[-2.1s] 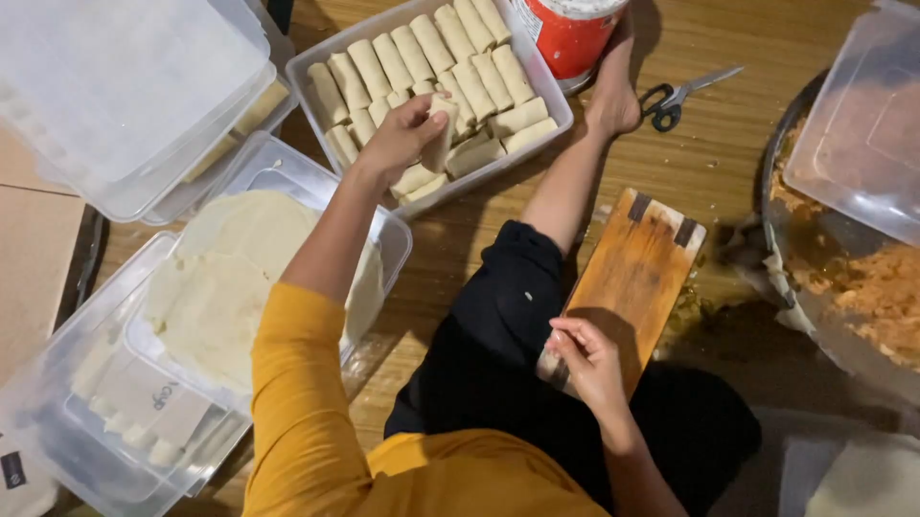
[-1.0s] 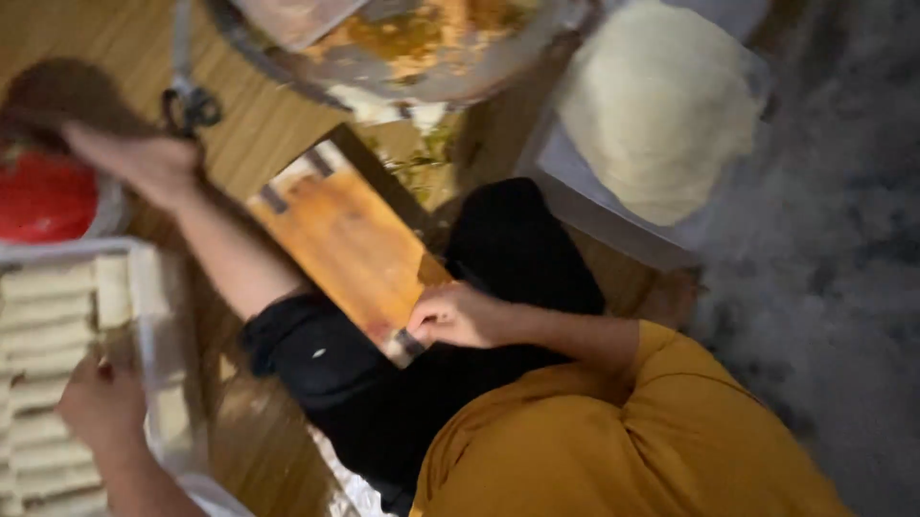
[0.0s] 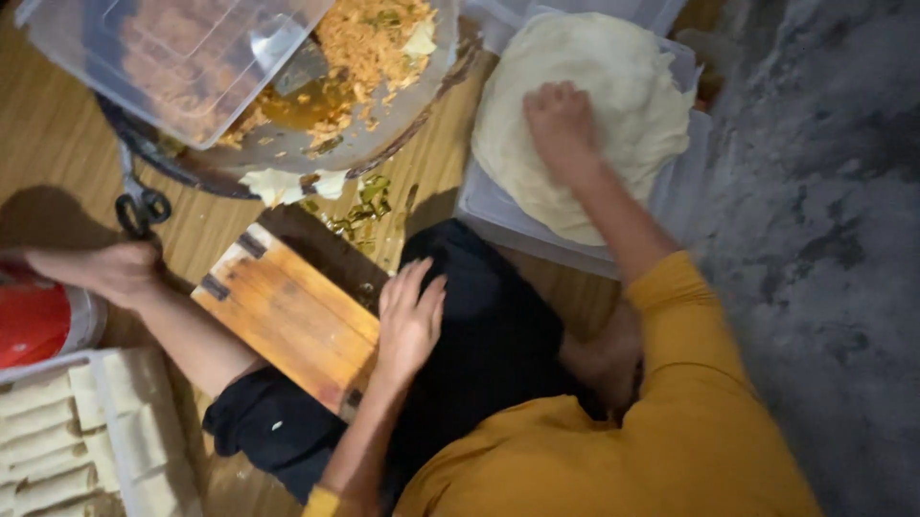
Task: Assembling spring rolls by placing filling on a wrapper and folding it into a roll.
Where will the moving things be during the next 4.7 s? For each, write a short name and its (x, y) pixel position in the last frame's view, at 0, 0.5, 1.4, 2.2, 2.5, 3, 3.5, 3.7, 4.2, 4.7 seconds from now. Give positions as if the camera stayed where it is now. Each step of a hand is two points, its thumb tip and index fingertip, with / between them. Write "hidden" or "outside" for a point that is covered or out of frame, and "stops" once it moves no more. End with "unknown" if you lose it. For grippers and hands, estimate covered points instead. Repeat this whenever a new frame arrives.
thin spring roll wrapper: (563, 151) (559, 141) (549, 167) (587, 302) (430, 337) (329, 406) (294, 405) (280, 406) (296, 379) (231, 299)
left hand: (444, 295)/(441, 277) (504, 157)/(503, 123) (514, 154)/(526, 135) (567, 311)/(565, 311) (385, 313)/(403, 319) (326, 422)/(281, 344) (243, 429)/(250, 431) (246, 447)/(231, 433) (241, 419)/(248, 399) (201, 343)/(210, 317)
right hand: (536, 115)/(536, 106) (532, 118)/(533, 116) (575, 156)/(566, 152) (623, 292)/(604, 270) (434, 288)/(439, 293) (257, 397)/(304, 396) (332, 416)/(316, 397) (301, 409)/(317, 387) (317, 358)/(295, 357) (270, 292)/(252, 295)

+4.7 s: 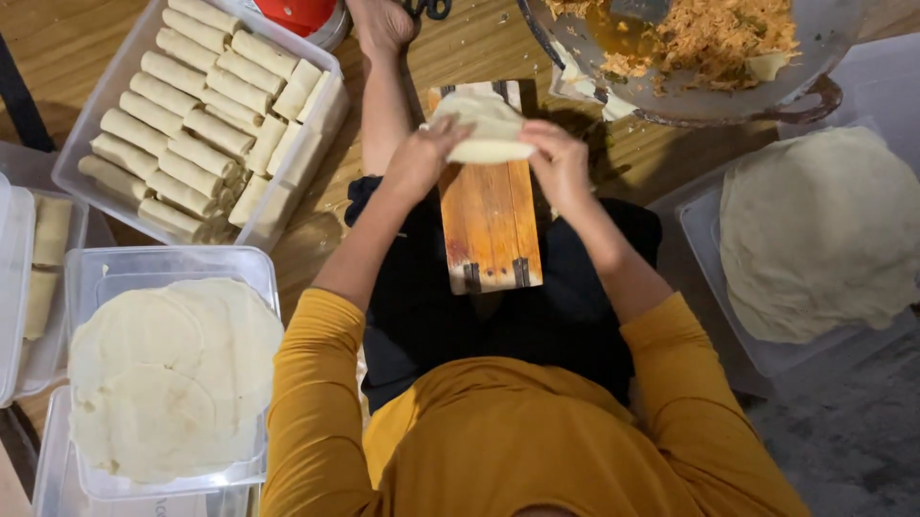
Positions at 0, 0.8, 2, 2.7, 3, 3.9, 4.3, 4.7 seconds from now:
thin spring roll wrapper: (482, 129) (476, 181) (474, 192) stops
portion of shredded orange filling: hidden hidden hidden hidden hidden (683, 35) (479, 196) (471, 208)
left hand: (447, 142)/(472, 128) (462, 240)/(459, 186) (458, 205)/(435, 157) (458, 207)/(437, 161) (458, 207)/(437, 163) (453, 206)/(430, 162) (442, 224)/(431, 197) (460, 230)/(452, 229)
right hand: (525, 148)/(518, 138) (518, 235)/(507, 205) (668, 67)/(681, 56) (647, 65)/(663, 66) (656, 83)/(664, 84) (675, 24)/(683, 30) (483, 201)/(468, 197) (482, 214)/(475, 204)

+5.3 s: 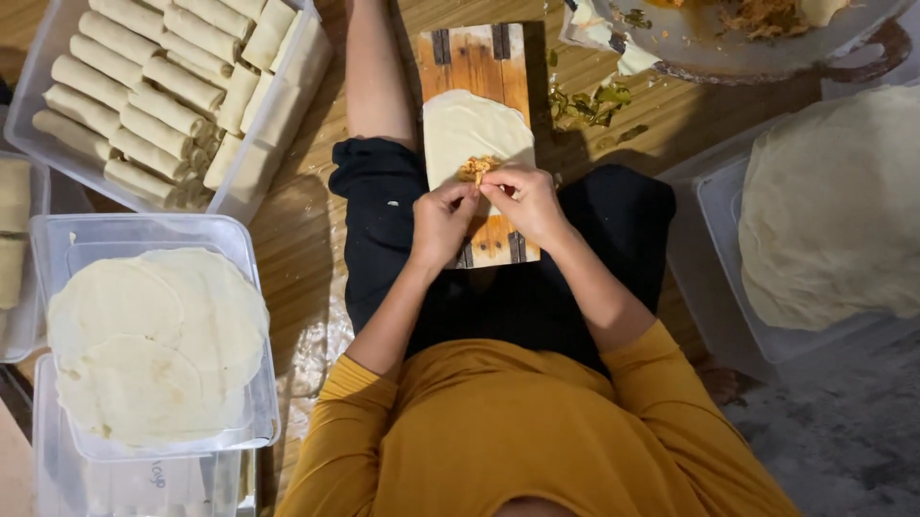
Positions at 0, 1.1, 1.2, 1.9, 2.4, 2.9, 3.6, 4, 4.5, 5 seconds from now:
left hand: (475, 195)/(479, 199) (466, 173)/(461, 181) (467, 177)/(465, 177) (471, 180)/(475, 182) (470, 180)/(476, 181) (473, 185)/(471, 183) (474, 189)/(470, 168) (462, 191)/(460, 173) (478, 190)/(472, 170) (467, 184)/(466, 178)
right hand: (484, 188)/(480, 182) (489, 181)/(484, 175) (489, 181)/(485, 176) (481, 180)/(475, 176) (496, 174)/(486, 170) (493, 176)/(489, 176) (484, 189)/(484, 169) (487, 186)/(483, 172) (490, 183)/(491, 173) (498, 181)/(496, 176)

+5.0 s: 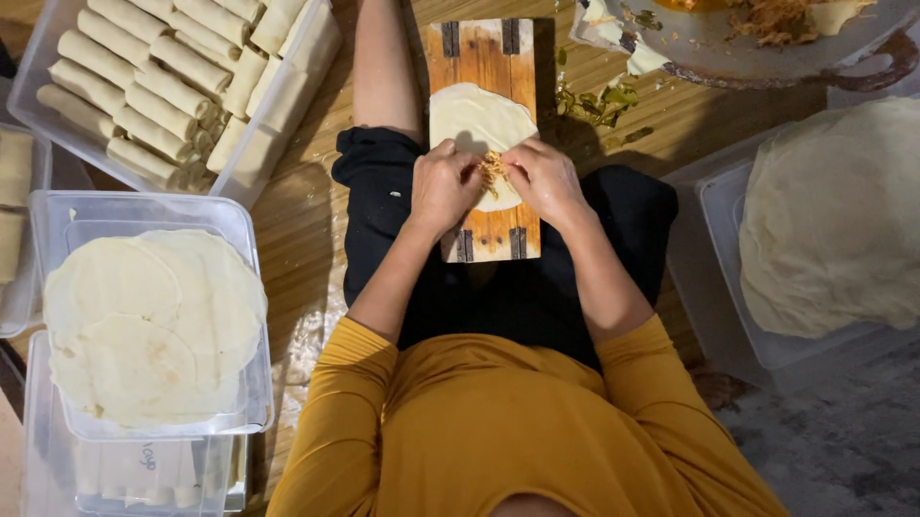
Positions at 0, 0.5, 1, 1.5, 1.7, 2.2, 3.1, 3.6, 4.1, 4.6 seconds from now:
portion of shredded orange filling: (490, 171) (472, 167) (479, 175) (477, 175) (474, 175) (479, 167) (487, 169) (481, 159) hidden hidden
left hand: (477, 173)/(477, 168) (448, 170)/(449, 161) (465, 191)/(460, 170) (468, 193)/(463, 170) (472, 191)/(461, 169) (471, 207)/(478, 213) (488, 193)/(473, 188) (462, 178)/(462, 178) (460, 155)/(454, 165) (506, 204)/(495, 154)
right hand: (508, 172)/(507, 166) (489, 173)/(480, 173) (473, 195)/(473, 161) (478, 197)/(472, 165) (477, 193)/(475, 167) (511, 173)/(508, 170) (499, 193)/(497, 189) (504, 171)/(500, 166) (504, 163)/(506, 154) (502, 158)/(503, 150)

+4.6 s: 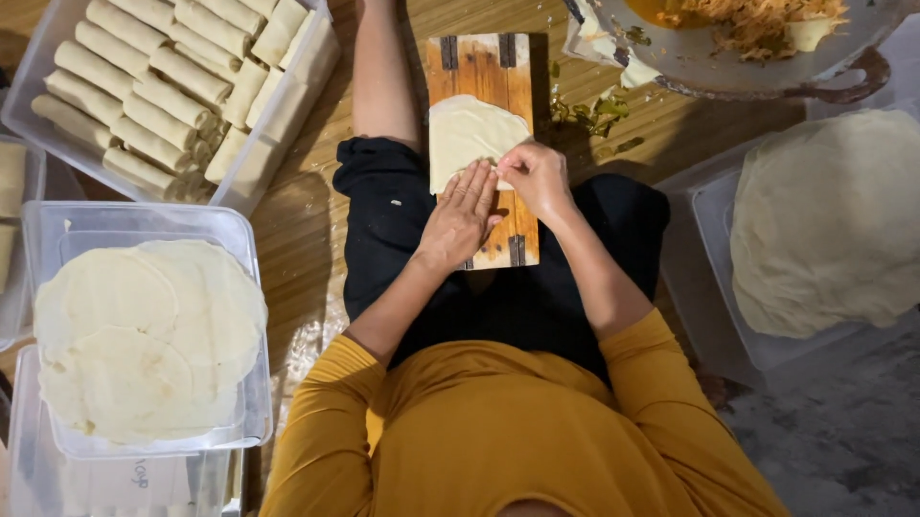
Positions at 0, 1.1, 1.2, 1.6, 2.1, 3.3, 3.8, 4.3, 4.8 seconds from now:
thin spring roll wrapper: (479, 145) (455, 155) (452, 156) (459, 157) (460, 153) (451, 156) (453, 166) (451, 161) (465, 152)
hinged wooden folding board: (483, 151) (470, 163) (469, 164) (475, 163) (485, 163) stops
left hand: (503, 219)/(493, 171) (484, 223)/(485, 170) (480, 218)/(484, 176) (490, 219)/(478, 177) (495, 218)/(481, 177) (433, 191)/(430, 193) (460, 207)/(455, 189) (472, 200)/(460, 183) (478, 189)/(465, 176)
right hand: (500, 176)/(500, 167) (486, 240)/(511, 204) (485, 242)/(508, 204) (525, 229)/(532, 195) (494, 125)/(503, 124) (445, 192)/(447, 195) (450, 153)/(453, 125) (455, 152)/(457, 133) (496, 166)/(498, 159)

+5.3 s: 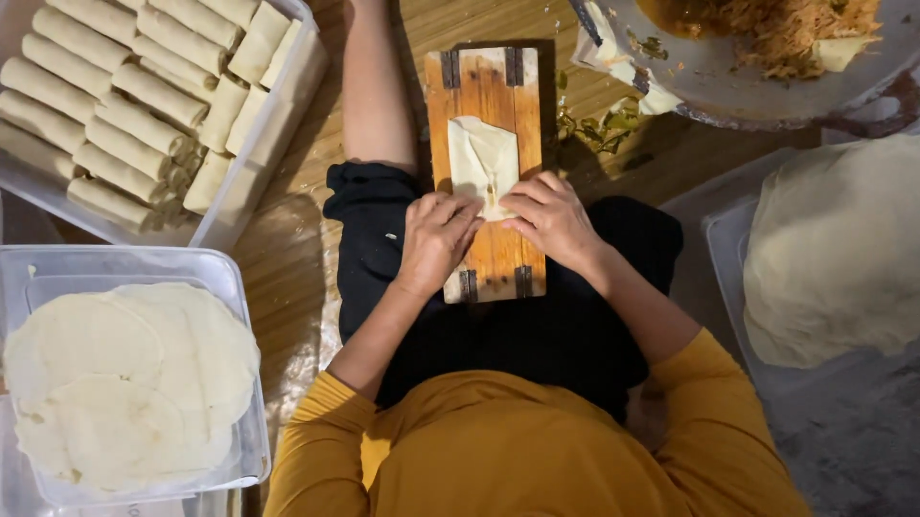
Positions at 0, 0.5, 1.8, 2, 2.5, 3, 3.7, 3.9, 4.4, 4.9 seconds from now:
thin spring roll wrapper: (484, 169) (483, 167) (487, 152) (494, 151) (494, 130) (495, 117) (485, 172) (489, 173) (488, 191) (443, 203)
left hand: (486, 220)/(481, 207) (492, 218)/(485, 205) (469, 155)/(459, 161) (476, 144)/(472, 140) (474, 118)/(466, 113) (476, 133)/(480, 103) (487, 200)/(482, 143) (477, 200)/(464, 135) (468, 160)/(464, 117) (407, 233)/(386, 206)
right hand: (503, 221)/(503, 205) (499, 220)/(504, 210) (514, 156)/(517, 152) (507, 143)/(510, 133) (518, 121)/(505, 116) (509, 133)/(510, 110) (484, 221)/(493, 154) (496, 208)/(507, 149) (489, 192)/(482, 170) (452, 211)/(444, 188)

